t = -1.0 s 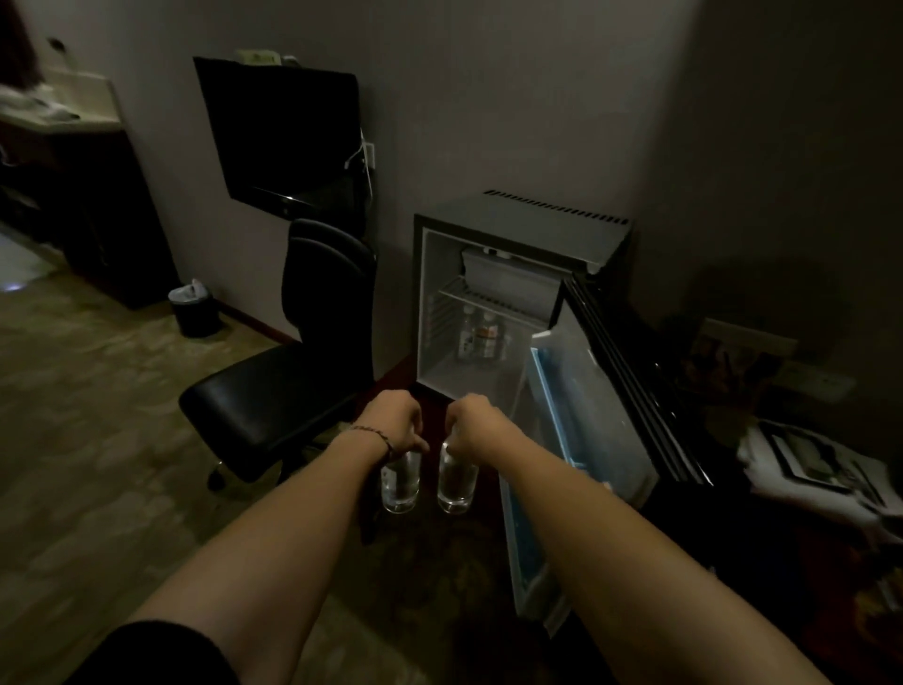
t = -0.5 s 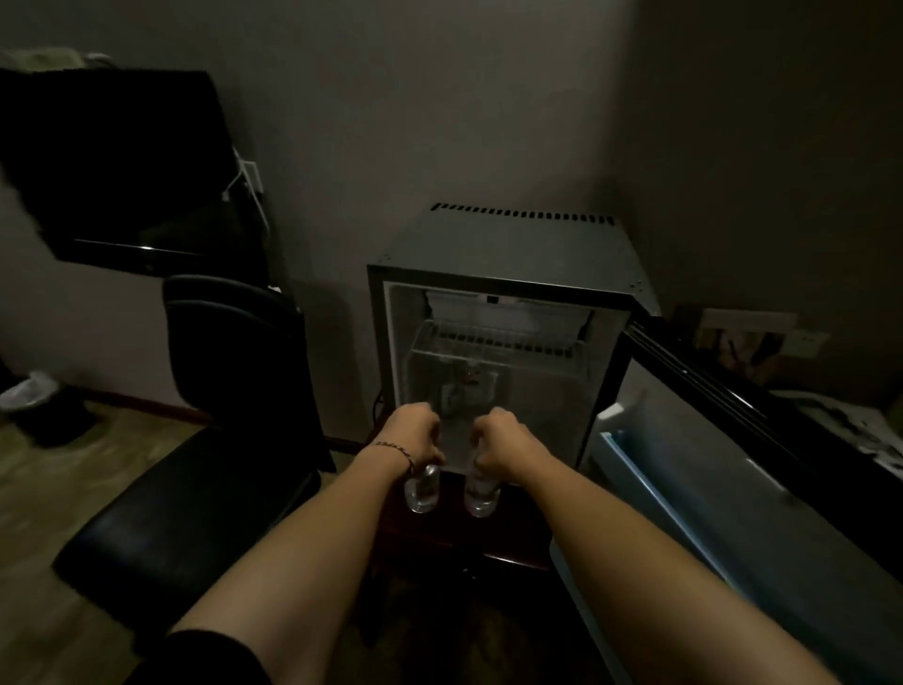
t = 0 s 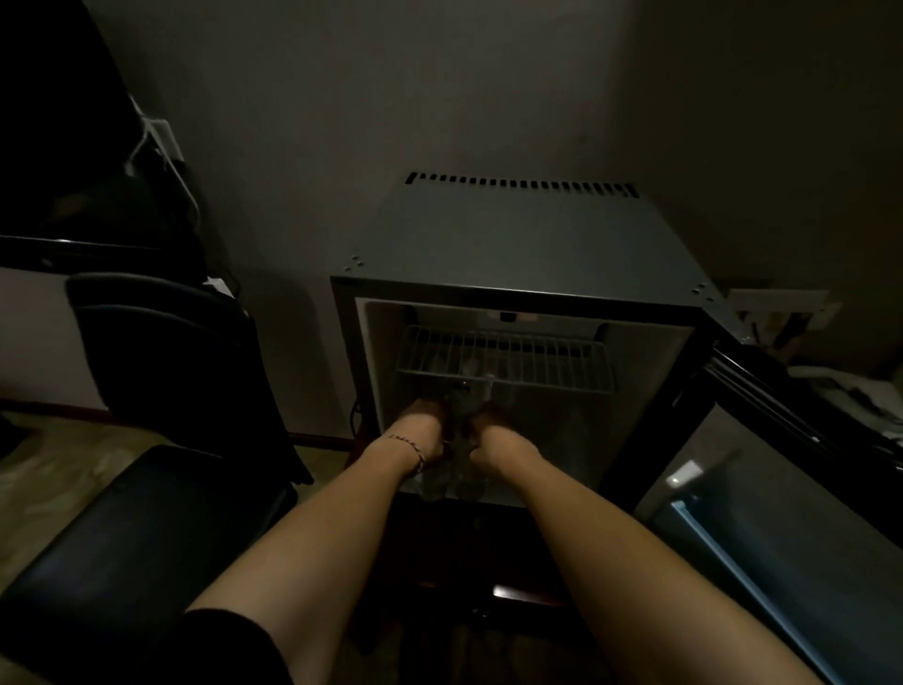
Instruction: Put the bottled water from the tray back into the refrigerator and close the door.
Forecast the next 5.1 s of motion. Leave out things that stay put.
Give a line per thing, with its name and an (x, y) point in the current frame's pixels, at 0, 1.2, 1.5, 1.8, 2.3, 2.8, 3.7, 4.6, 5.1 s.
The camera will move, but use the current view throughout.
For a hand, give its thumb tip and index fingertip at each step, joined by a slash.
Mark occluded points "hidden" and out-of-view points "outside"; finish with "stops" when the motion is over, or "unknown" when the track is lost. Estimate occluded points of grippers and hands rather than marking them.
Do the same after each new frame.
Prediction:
clear water bottle: (436, 473) (431, 443) (432, 444) (432, 444) (431, 445) (431, 445) (431, 445) hidden hidden
clear water bottle: (468, 473) (461, 442) (461, 438) (465, 425) (465, 425) (465, 425) (465, 425) hidden hidden
black mini fridge door: (783, 537) (783, 537) (783, 537) (783, 537) (783, 537) (817, 667) outside (519, 479) (523, 431)
left hand: (446, 442)/(447, 428) (446, 401)/(443, 387) (457, 409)/(447, 384) (455, 442)/(446, 429) (529, 557)/(502, 515) outside outside (270, 510)/(258, 475) (308, 449)/(299, 425)
right hand: (474, 448)/(470, 431) (443, 379)/(443, 375) (448, 405)/(449, 389) (459, 447)/(463, 417) (558, 543)/(578, 506) outside outside (309, 480)/(345, 365) (326, 413)/(364, 304)

